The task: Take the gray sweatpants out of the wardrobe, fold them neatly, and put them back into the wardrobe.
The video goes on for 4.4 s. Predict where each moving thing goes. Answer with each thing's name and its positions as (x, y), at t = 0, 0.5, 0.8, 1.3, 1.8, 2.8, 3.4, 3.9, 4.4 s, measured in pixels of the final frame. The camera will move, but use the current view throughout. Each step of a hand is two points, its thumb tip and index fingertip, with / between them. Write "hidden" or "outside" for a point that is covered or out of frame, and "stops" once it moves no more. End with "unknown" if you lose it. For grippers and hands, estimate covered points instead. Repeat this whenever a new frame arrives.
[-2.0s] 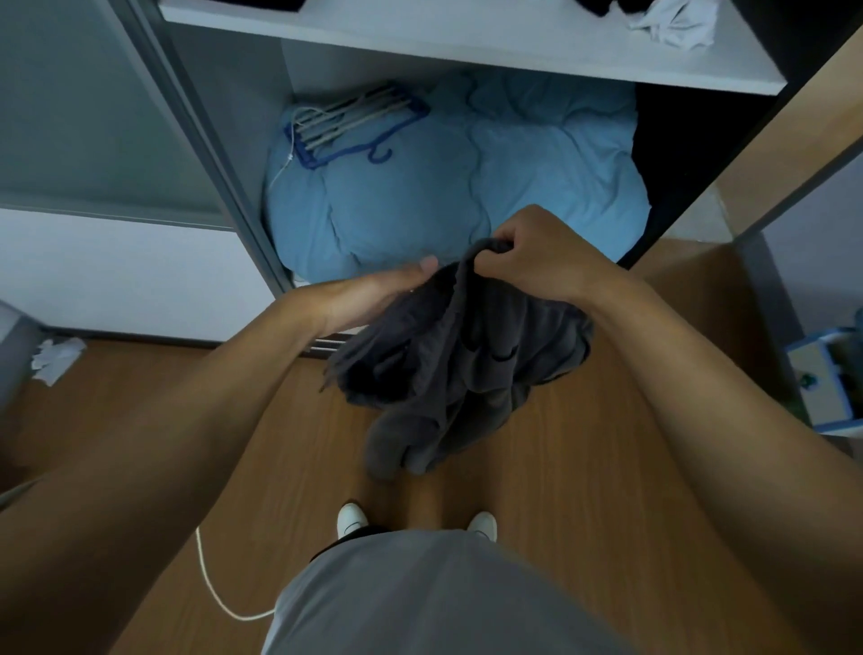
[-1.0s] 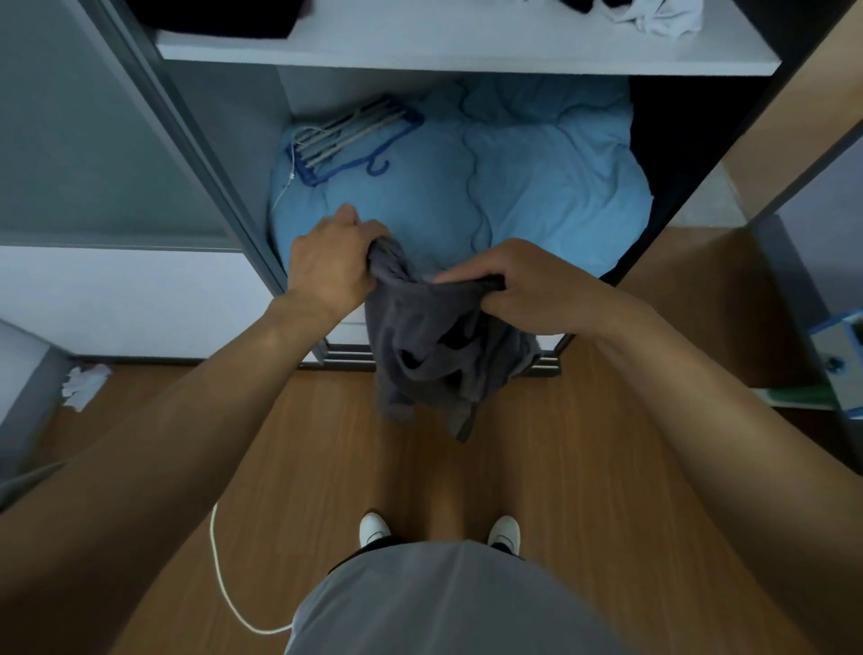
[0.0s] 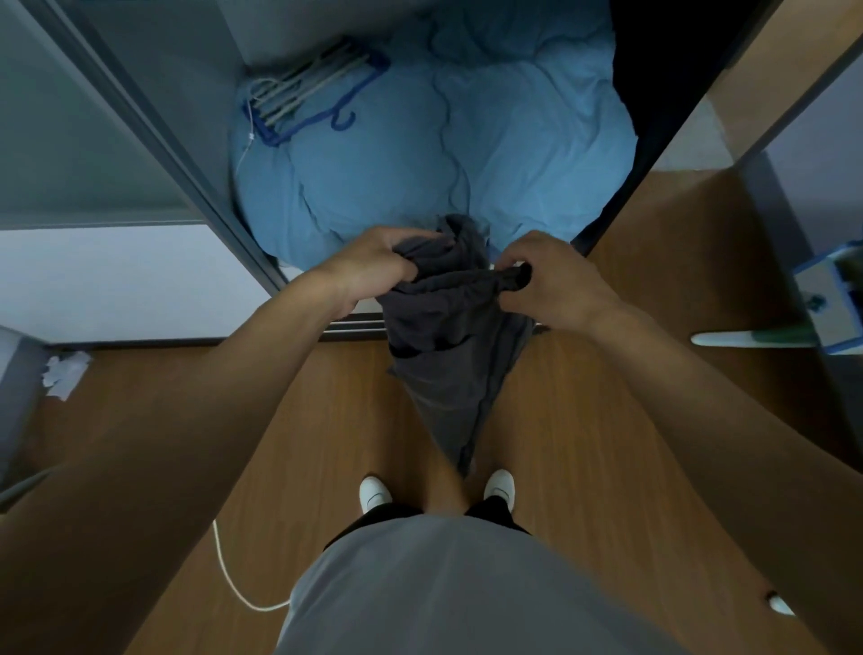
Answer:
gray sweatpants: (456, 331) (430, 299) (411, 258) (477, 258) (503, 240) (449, 300) (442, 302) (431, 317) (460, 331)
left hand: (404, 279)/(447, 236) (378, 248)/(445, 222) (361, 212)/(367, 177) (431, 200)/(431, 163) (471, 187)/(479, 154) (407, 195)/(419, 213) (396, 231)/(410, 230) (300, 229)/(367, 252) (390, 257)/(412, 262)
right hand: (500, 298)/(493, 275) (486, 295)/(475, 275) (469, 215)/(474, 178) (511, 122)/(521, 66) (581, 91)/(567, 77) (506, 237)/(484, 236) (518, 198)/(484, 220) (486, 237)/(454, 246) (545, 205)/(490, 237)

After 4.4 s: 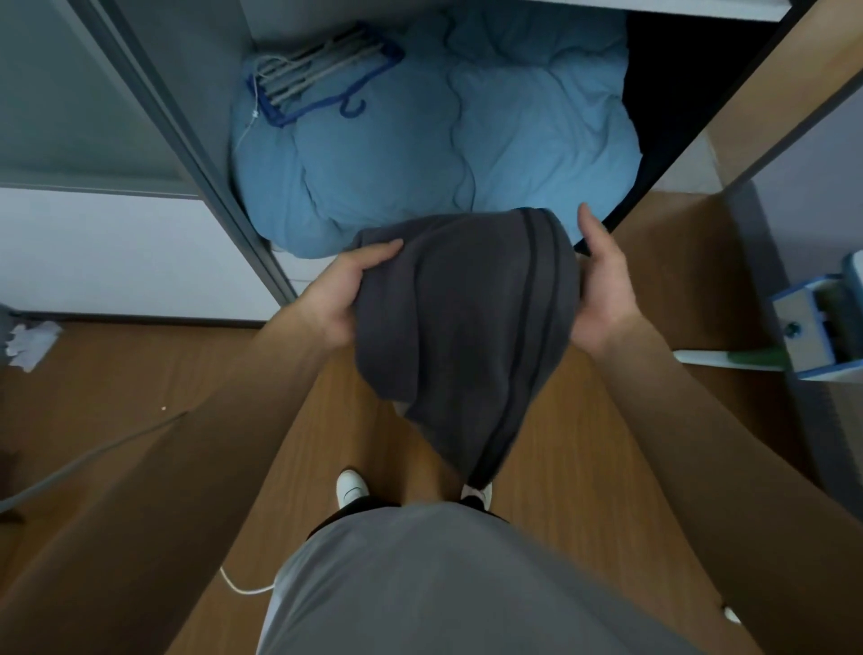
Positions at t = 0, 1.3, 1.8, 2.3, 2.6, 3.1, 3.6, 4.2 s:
gray sweatpants: (469, 331) (417, 320) (411, 306) (419, 319) (431, 335) (424, 333) (401, 334) (429, 360)
left hand: (405, 251)/(427, 257) (363, 252)/(387, 270) (376, 231)/(385, 241) (375, 263)/(367, 261) (354, 252)/(384, 239) (376, 273)/(385, 251) (346, 274)/(370, 253) (357, 329)/(367, 304)
right hand: (566, 212)/(507, 239) (458, 256)/(434, 249) (463, 257)/(446, 244) (475, 273)/(458, 265) (496, 288)/(493, 290) (490, 293)/(489, 277) (446, 341)/(459, 286) (465, 326)/(469, 324)

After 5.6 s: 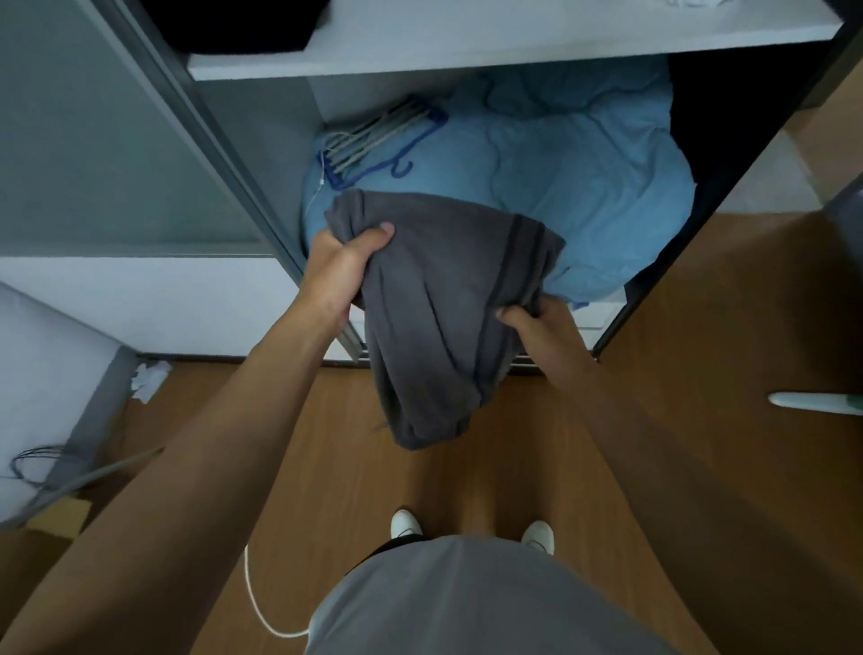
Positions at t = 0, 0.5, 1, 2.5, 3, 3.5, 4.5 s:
gray sweatpants: (442, 300) (449, 352) (414, 342) (306, 270) (277, 113) outside outside
left hand: (394, 230)/(389, 223) (316, 306)/(364, 305) (337, 308)/(366, 320) (246, 318)/(314, 354) (227, 101)/(253, 121) outside outside
right hand: (492, 310)/(493, 310) (491, 287)/(463, 288) (461, 265)/(436, 271) (345, 226)/(348, 228) (369, 54)/(373, 64) outside outside

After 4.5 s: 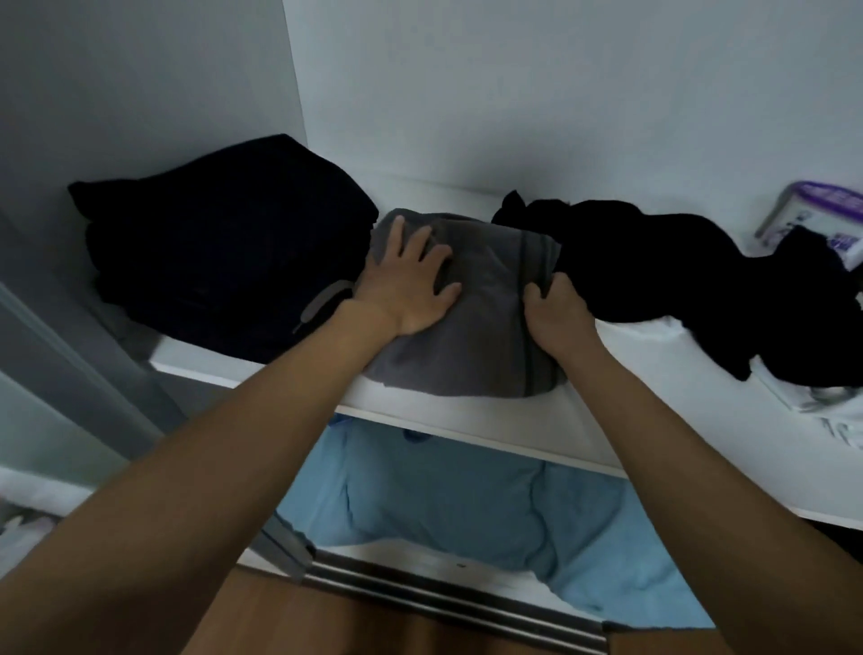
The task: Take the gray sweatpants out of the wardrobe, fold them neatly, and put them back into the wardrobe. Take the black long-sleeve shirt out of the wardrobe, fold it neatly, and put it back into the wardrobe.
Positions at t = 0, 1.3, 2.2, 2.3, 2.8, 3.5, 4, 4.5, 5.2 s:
black long-sleeve shirt: (681, 277) (697, 273) (779, 336) (808, 329) (771, 511) outside outside outside outside
left hand: (459, 286)/(448, 253) (626, 294)/(628, 307) (826, 397)/(771, 388) (775, 284)/(753, 344) (729, 519)/(786, 488) outside outside outside outside
right hand: (531, 285)/(538, 284) (732, 264)/(715, 272) (809, 283)/(767, 274) outside/(856, 248) outside/(846, 502) outside outside outside unknown

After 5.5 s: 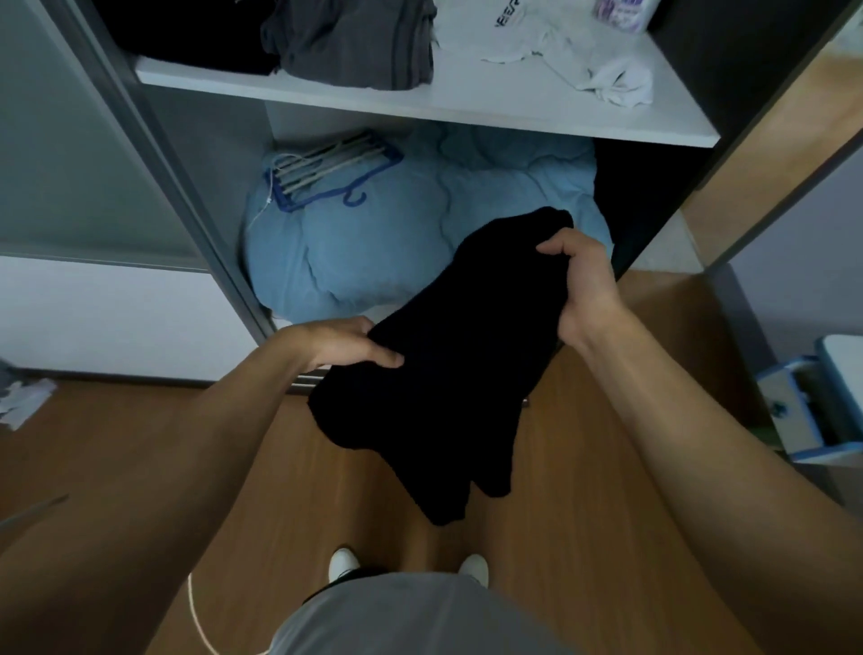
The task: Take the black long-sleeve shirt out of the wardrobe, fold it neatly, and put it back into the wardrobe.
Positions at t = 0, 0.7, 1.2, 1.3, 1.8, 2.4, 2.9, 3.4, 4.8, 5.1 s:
black long-sleeve shirt: (456, 362) (424, 285) (435, 310) (443, 318) (463, 330) (462, 376) (473, 373) (470, 374) (467, 405) (452, 412)
left hand: (407, 361)/(400, 357) (425, 185)/(420, 190) (367, 213)/(374, 233) (393, 251)/(377, 251) (427, 245)/(427, 260) (403, 304)/(378, 333) (405, 335)/(405, 335) (412, 341)/(402, 354) (489, 348)/(495, 363) (493, 337)/(495, 339)
right hand: (530, 249)/(518, 240) (483, 278)/(469, 267) (463, 190)/(452, 194) (457, 187)/(456, 211) (530, 234)/(517, 247) (509, 268)/(504, 292) (598, 264)/(577, 270) (590, 313)/(589, 343) (495, 350)/(499, 316) (484, 342)/(498, 337)

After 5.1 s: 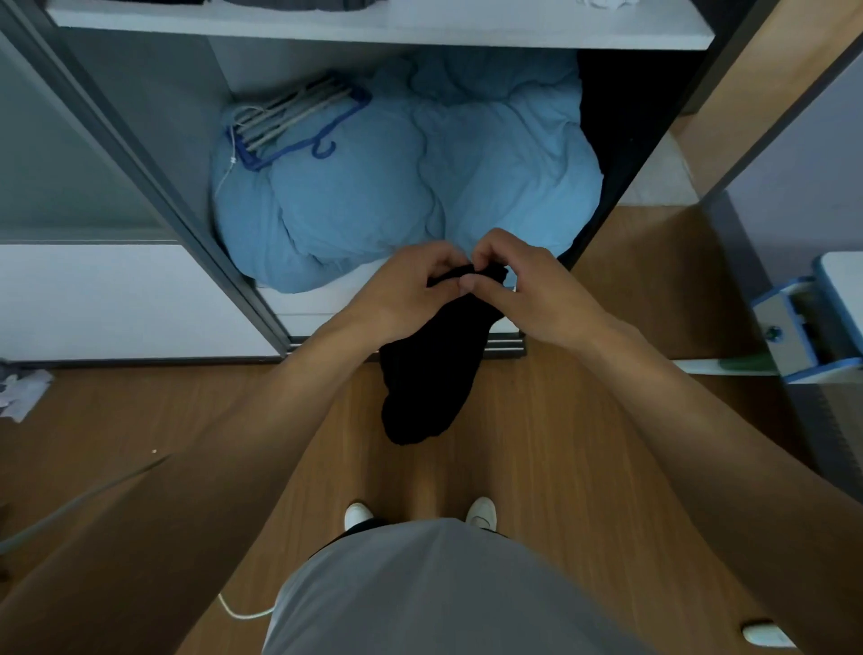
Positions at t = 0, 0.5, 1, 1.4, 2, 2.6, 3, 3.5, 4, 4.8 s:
black long-sleeve shirt: (434, 358) (428, 369) (449, 359) (434, 374) (389, 364) (427, 356) (425, 387) (416, 405) (414, 398) (429, 403)
left hand: (472, 277)/(474, 278) (443, 306)/(429, 314) (393, 362)/(398, 350) (340, 343)/(359, 342) (321, 310)/(350, 298) (358, 357)/(365, 366) (333, 358)/(355, 352) (315, 345)/(328, 357) (331, 338)/(341, 353) (398, 356)/(419, 353)
right hand: (462, 282)/(477, 276) (438, 268)/(445, 276) (423, 284)/(438, 288) (457, 315)/(445, 295) (434, 324)/(422, 331) (415, 289)/(414, 297) (463, 354)/(447, 354) (453, 345)/(435, 363) (419, 375)/(433, 382) (390, 333)/(410, 343)

